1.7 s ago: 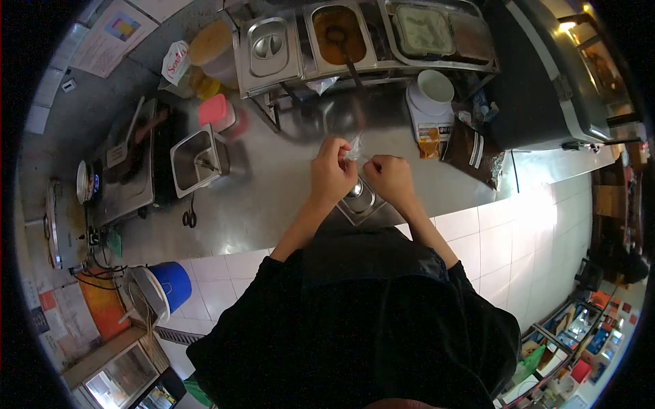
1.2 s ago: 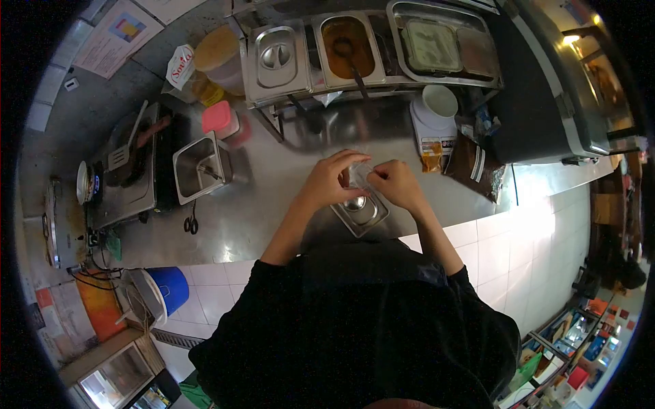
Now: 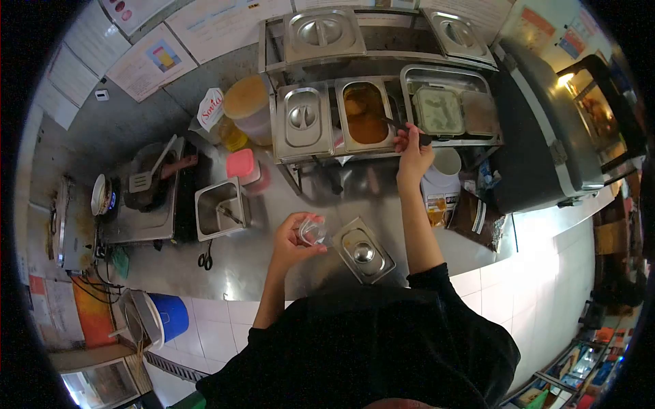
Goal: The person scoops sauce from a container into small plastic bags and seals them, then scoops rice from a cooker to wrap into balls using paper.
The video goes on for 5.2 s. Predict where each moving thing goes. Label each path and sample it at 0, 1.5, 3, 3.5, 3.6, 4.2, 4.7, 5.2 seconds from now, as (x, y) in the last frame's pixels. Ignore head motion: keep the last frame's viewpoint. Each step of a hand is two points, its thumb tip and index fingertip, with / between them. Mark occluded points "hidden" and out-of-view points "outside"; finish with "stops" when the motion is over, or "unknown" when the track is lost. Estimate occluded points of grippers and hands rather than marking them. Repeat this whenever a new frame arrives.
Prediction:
small clear plastic sauce bag: (311, 232) (353, 114) (366, 109) (365, 109) (363, 111) (361, 161) (412, 197) (431, 224)
black long-handled ladle: (387, 120) (414, 99) (427, 104) (421, 89) (420, 87) hidden hidden hidden
left hand: (324, 244)/(312, 213) (363, 128)/(350, 100) (383, 111)/(362, 76) (380, 113)/(367, 83) (375, 115)/(365, 84) (353, 156)/(387, 118) (412, 182)/(410, 164) (425, 212)/(422, 204)
right hand: (415, 124)/(406, 123) (464, 109)/(451, 104) (489, 141)/(477, 129) (482, 112)/(468, 104) (476, 109)/(462, 103) (378, 178)/(395, 108) (437, 185)/(431, 173) (440, 214)/(439, 208)

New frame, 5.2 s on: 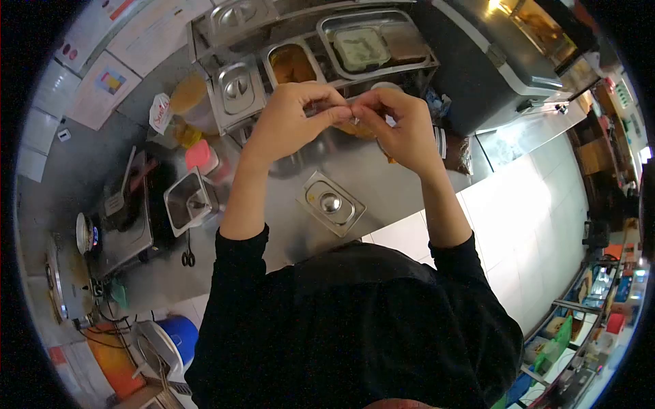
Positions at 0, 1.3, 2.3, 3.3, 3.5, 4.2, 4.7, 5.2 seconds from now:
small clear plastic sauce bag: (355, 123) (251, 252) (481, 230) (580, 139) (586, 130) (590, 102) (584, 106) (579, 109)
rectangular steel pan lid: (331, 202) (282, 58) (397, 69) hidden hidden hidden hidden hidden
small bag of orange sauce: (390, 156) (390, 156) (446, 157) (594, 160) (594, 147) (598, 112) (584, 100) (579, 107)
left hand: (344, 111)/(340, 107) (238, 240)/(240, 240) (502, 221)/(497, 220) (584, 132)/(585, 135) (590, 124)/(590, 127) (593, 100)/(592, 100) (583, 98)/(582, 95) (589, 99)/(587, 96)
right hand: (359, 109)/(359, 106) (272, 88)/(276, 70) (458, 154)/(454, 149) (597, 159)/(594, 156) (596, 146)/(594, 144) (598, 111)/(597, 110) (585, 98)/(584, 98) (593, 96)/(591, 94)

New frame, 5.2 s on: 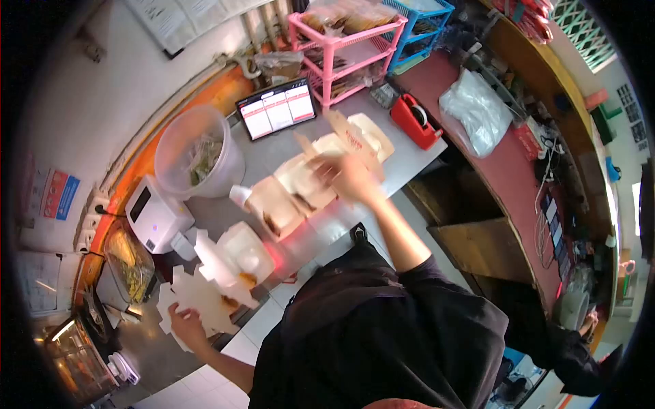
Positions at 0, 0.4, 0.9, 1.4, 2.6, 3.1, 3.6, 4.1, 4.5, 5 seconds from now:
dark red-brown sauce packet: hidden (340, 87) (361, 83) (290, 271) hidden hidden hidden hidden hidden hidden
left hand: (195, 307)/(183, 299) (251, 250)/(234, 253) (311, 277)/(294, 283) (346, 392)/(338, 401) outside outside outside outside outside unknown
right hand: (327, 174)/(316, 162) (353, 92)/(348, 88) (367, 74)/(367, 75) (297, 275)/(268, 272) (209, 345)/(207, 345) (222, 397)/(217, 391) outside outside outside unknown

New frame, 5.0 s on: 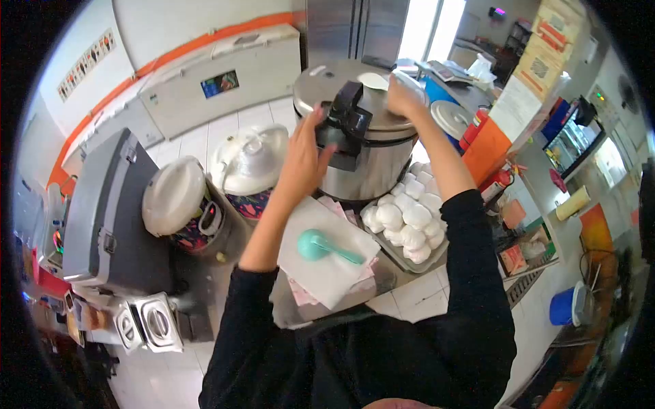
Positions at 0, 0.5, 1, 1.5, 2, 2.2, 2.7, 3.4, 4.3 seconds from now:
large rice cooker lid: (356, 94) (367, 76) (382, 26) (392, 27) (392, 34) stops
white rice paddle: (379, 82) (417, 96) (388, 115) (357, 137) (326, 161) (280, 237) (225, 229) (294, 132) (281, 112)
teal rice mold scoop: (320, 246) (320, 246) (320, 246) (320, 246) (320, 246) (320, 246) (345, 157) (339, 105) (366, 132)
left hand: (335, 154)/(315, 116) (362, 76)/(335, 42) outside (229, 98)/(212, 95) (344, 188)/(334, 176) (289, 249)/(303, 245) (247, 227)/(239, 221) (334, 155)/(307, 139) (294, 141)/(286, 140)
right hand: (393, 93)/(393, 84) (413, 116)/(422, 97) (437, 5)/(441, 5) outside (365, 182)/(360, 160) (339, 242)/(331, 214) (378, 153)/(369, 132) (349, 107)/(348, 102) (380, 119)/(376, 119)

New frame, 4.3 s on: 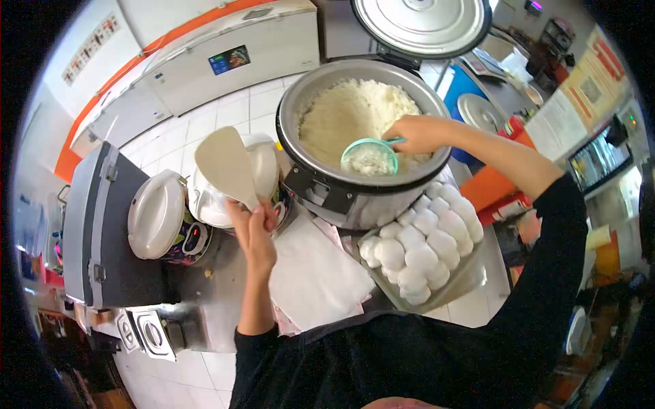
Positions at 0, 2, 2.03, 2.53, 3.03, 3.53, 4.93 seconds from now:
teal rice mold scoop: (372, 157) hidden hidden hidden (400, 114) (354, 142) (354, 142)
white wrapping paper sheet: (312, 274) (312, 274) (312, 274) (312, 274) (312, 274) (314, 285) (316, 298)
molded rice ball: (368, 162) hidden hidden hidden (319, 284) stops

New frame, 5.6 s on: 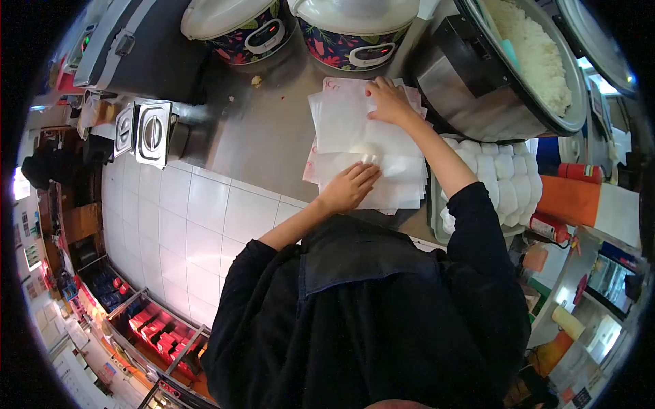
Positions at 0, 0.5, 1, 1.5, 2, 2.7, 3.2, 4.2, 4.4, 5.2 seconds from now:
white wrapping paper sheet: (366, 143) (367, 151) (368, 161) (365, 156) (365, 160) (364, 164) (354, 151) (539, 190) (538, 189) (565, 178)
molded rice ball: (366, 153) (365, 155) (368, 160) (365, 155) (365, 159) (366, 168) (352, 150) (538, 190) (537, 189) (565, 178)
left hand: (370, 188)/(380, 170) (361, 171)/(373, 165) (346, 177)/(349, 166) (344, 157)/(343, 133) (341, 166)/(345, 162) (352, 151)/(345, 153) (357, 156)/(359, 138) (370, 155)/(373, 124) (367, 154)/(368, 123) outside
right hand: (371, 109)/(371, 92) (371, 124)/(367, 115) (393, 179)/(388, 165) (389, 150)/(395, 139) (390, 165)/(391, 161) (370, 159)/(371, 167) (369, 155)/(367, 150) (549, 193)/(548, 195) (547, 190)/(554, 194) (496, 32)/(497, 31)

